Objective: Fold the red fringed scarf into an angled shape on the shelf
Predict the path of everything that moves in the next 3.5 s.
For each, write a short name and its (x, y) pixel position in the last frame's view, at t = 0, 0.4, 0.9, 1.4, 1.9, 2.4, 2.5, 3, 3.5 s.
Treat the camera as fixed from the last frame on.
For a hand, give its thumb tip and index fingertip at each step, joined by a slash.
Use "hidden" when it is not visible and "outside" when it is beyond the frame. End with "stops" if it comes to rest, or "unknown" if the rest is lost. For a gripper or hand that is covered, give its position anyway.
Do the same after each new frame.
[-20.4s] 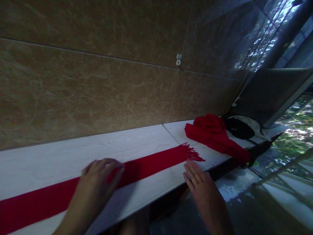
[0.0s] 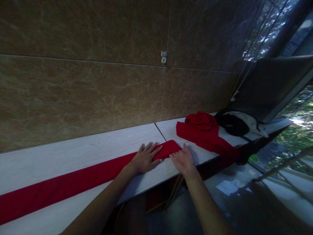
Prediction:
long red fringed scarf: (83, 179) (84, 178) (80, 180) (84, 178) (86, 177) (73, 181) (61, 186) (80, 179) (81, 178)
left hand: (163, 160)/(162, 147) (163, 161)/(162, 148) (164, 162)/(161, 145) (164, 163)/(161, 146) (165, 163)/(163, 148) (162, 157)/(159, 145) (150, 153)/(149, 143) (124, 169)/(125, 153) (125, 166)/(124, 150)
right hand: (182, 145)/(172, 141) (177, 154)/(177, 141) (159, 139)/(162, 144) (161, 137)/(169, 145) (165, 139)/(163, 139) (162, 149)/(158, 143) (162, 149)/(159, 143) (133, 160)/(131, 151) (129, 160)/(125, 149)

